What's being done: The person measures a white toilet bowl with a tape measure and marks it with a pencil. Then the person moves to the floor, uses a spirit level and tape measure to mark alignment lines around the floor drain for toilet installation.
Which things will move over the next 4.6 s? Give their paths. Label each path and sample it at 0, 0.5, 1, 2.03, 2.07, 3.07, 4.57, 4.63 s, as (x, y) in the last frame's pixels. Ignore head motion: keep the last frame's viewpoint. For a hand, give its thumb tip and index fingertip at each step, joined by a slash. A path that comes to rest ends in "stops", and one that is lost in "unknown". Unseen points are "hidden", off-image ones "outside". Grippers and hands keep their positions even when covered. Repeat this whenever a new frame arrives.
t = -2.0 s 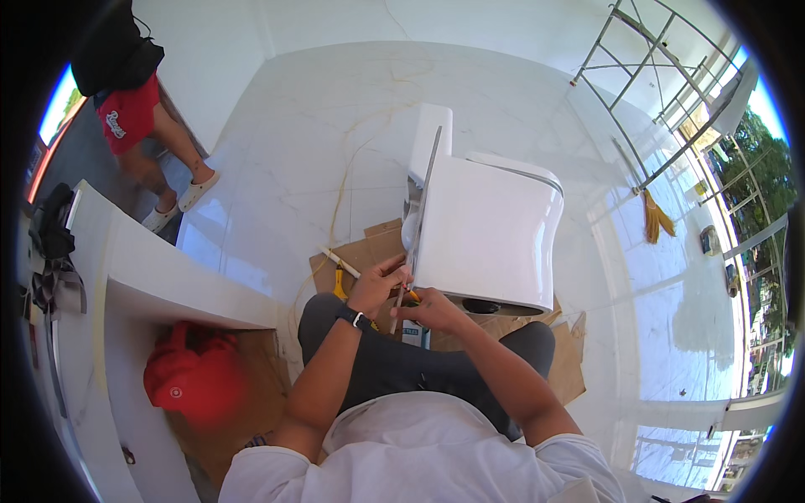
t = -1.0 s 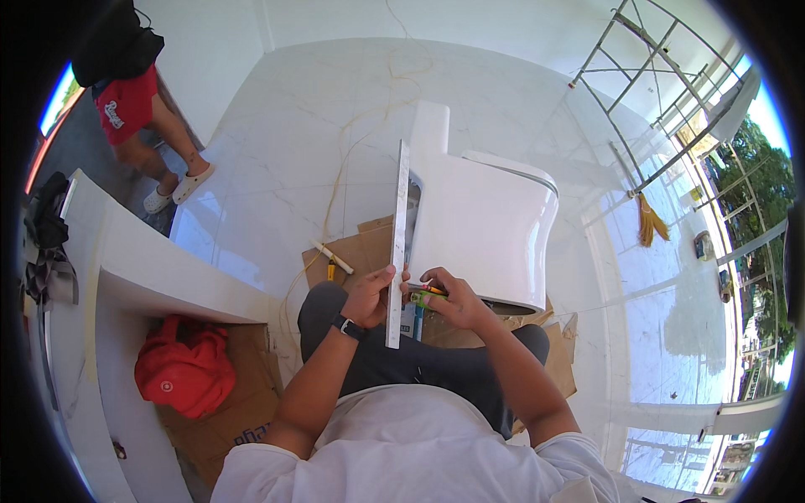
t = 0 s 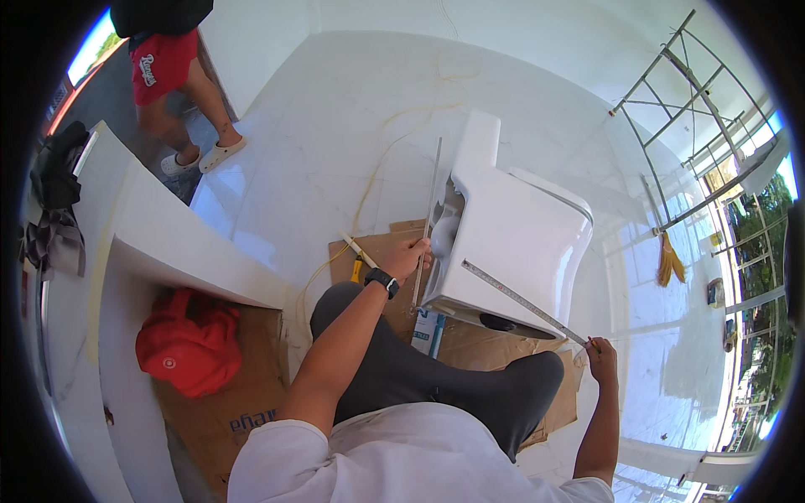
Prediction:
green tape measure: (591, 347) (589, 352) (590, 324) (566, 326) (564, 326) (567, 324) stops
yellow pencil: (580, 333) (586, 328) (591, 324) (566, 320) (566, 321) (569, 320) stops
left hand: (428, 239)/(431, 248) (438, 241)/(440, 237) (431, 242)/(432, 233) (417, 242)/(418, 234) (417, 242)/(418, 234) (427, 243)/(427, 236) (429, 245)/(429, 245) (429, 245)/(429, 245)
right hand: (589, 344)/(591, 342) (586, 352)/(589, 350) (586, 323)/(588, 321) (557, 323)/(561, 320) (557, 324)/(561, 321) (562, 322)/(566, 321) stops

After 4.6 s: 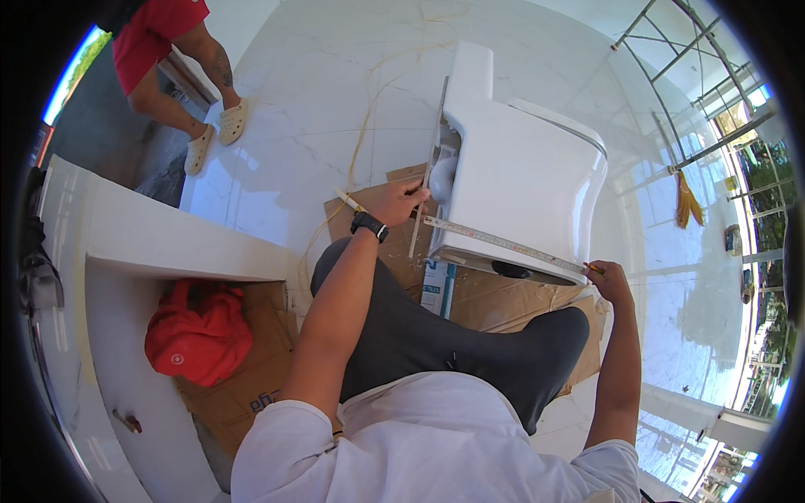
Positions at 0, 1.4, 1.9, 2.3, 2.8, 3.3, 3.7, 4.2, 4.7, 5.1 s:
long gray-white straightedge strip: (428, 170) (428, 169) (421, 167) (416, 166) (414, 164) (417, 167) (352, 187) (267, 202) hidden hidden
green tape measure: (591, 273) (589, 269) (584, 269) (580, 267) (579, 267) (585, 268) (603, 246) (558, 181) (533, 164) (548, 187)
yellow pencil: (594, 269) (589, 263) (583, 262) (580, 260) (579, 260) (587, 263) (576, 221) (554, 159) (530, 143) (545, 169)
left hand: (427, 192)/(428, 191) (420, 189)/(423, 184) (411, 187)/(412, 178) (407, 186)/(408, 178) (405, 185)/(407, 179) (403, 187)/(406, 181) (344, 239)/(345, 217) (284, 402)/(253, 369) unknown
right hand: (585, 271)/(588, 269) (582, 267)/(585, 266) (577, 268)/(580, 264) (575, 266)/(577, 261) (574, 266)/(576, 261) (581, 268)/(582, 265) (602, 239)/(597, 229) (557, 159)/(545, 159) (538, 141)/(520, 134) (553, 167)/(536, 162)

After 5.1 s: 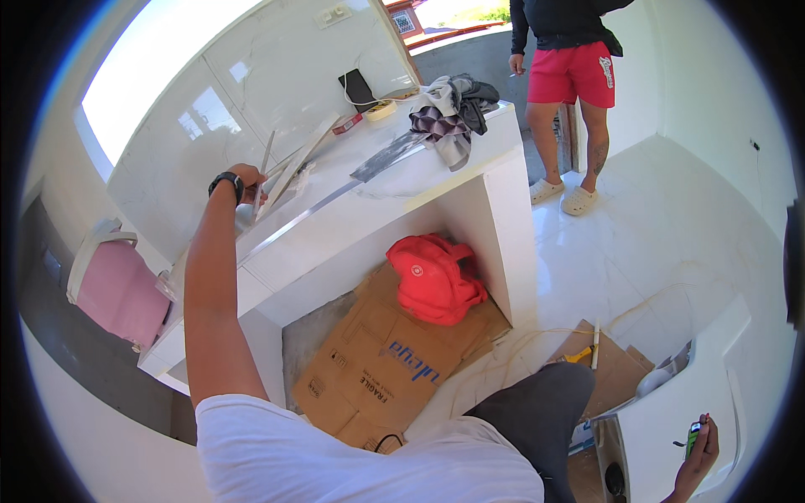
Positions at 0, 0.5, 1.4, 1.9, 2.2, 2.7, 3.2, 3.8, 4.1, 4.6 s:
long gray-white straightedge strip: (263, 174) hidden hidden hidden hidden hidden (281, 196) (281, 196) (281, 196) hidden
green tape measure: (693, 439) (649, 458) (597, 469) (563, 441) (585, 461) hidden hidden outside outside (194, 470)
yellow pencil: (703, 425) (661, 448) (613, 469) outside outside hidden hidden outside outside (194, 466)
right hand: (707, 427)/(703, 417) (658, 449)/(655, 445) (608, 463)/(606, 459) outside outside unknown

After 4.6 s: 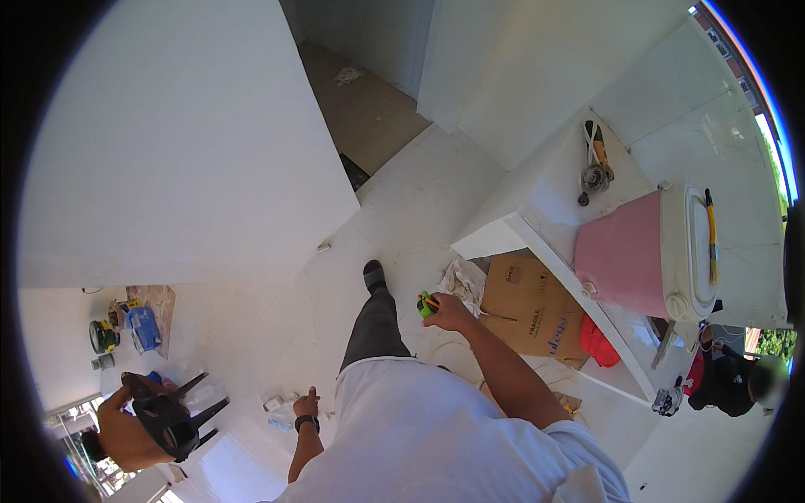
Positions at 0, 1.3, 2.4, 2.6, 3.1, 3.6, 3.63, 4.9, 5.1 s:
green tape measure: (426, 304) (397, 74) (309, 36) (297, 33) (270, 60) (297, 90) (299, 90) (283, 93) (288, 95)
yellow pencil: (431, 302) (396, 70) (310, 33) (298, 30) (273, 56) (297, 89) (299, 89) (280, 88) (285, 87)
left hand: (311, 391)/(313, 400) (391, 214)/(392, 224) outside outside (222, 36)/(225, 36) (264, 106)/(260, 113) (266, 108)/(261, 115) (280, 96)/(284, 97) (277, 102)/(280, 103)
right hand: (423, 325)/(431, 307) (401, 80)/(407, 76) (308, 38)/(315, 38) (296, 35)/(300, 34) (266, 61)/(275, 60) (298, 92)/(301, 86) (300, 93)/(302, 86) (275, 95)/(277, 91) (279, 92)/(282, 92)

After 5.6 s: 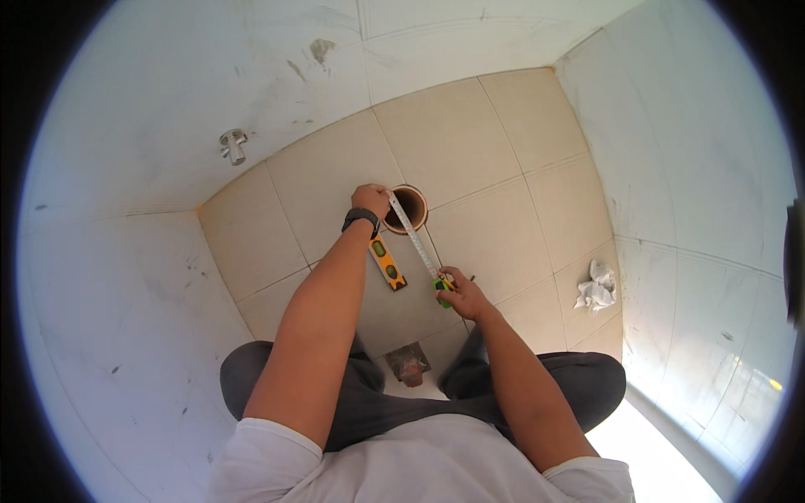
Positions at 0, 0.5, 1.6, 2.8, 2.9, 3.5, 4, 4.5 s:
green tape measure: (444, 289) (449, 303) (445, 301) (441, 291) (438, 293) (440, 294) (441, 299) (441, 308)
yellow pencil: (447, 282) (453, 292) (446, 285) (443, 281) (443, 284) (443, 286) (454, 236) (389, 273)
right hand: (437, 292)/(441, 271) (442, 303)/(443, 294) (433, 289)/(436, 287) (431, 302)/(451, 286) (430, 304)/(452, 288) (424, 311)/(449, 284) (438, 240)/(457, 245) (406, 284)/(404, 266)

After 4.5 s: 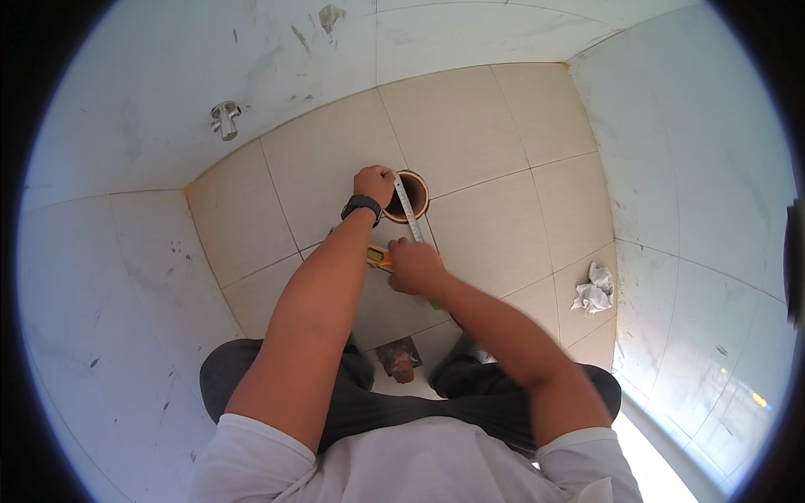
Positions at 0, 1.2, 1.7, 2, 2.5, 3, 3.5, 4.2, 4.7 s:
yellow pencil: (384, 263) (468, 167) stops
orange spirit level: (374, 255) (442, 177) stops
right hand: (401, 275)/(401, 256) (475, 177)/(461, 160) stops

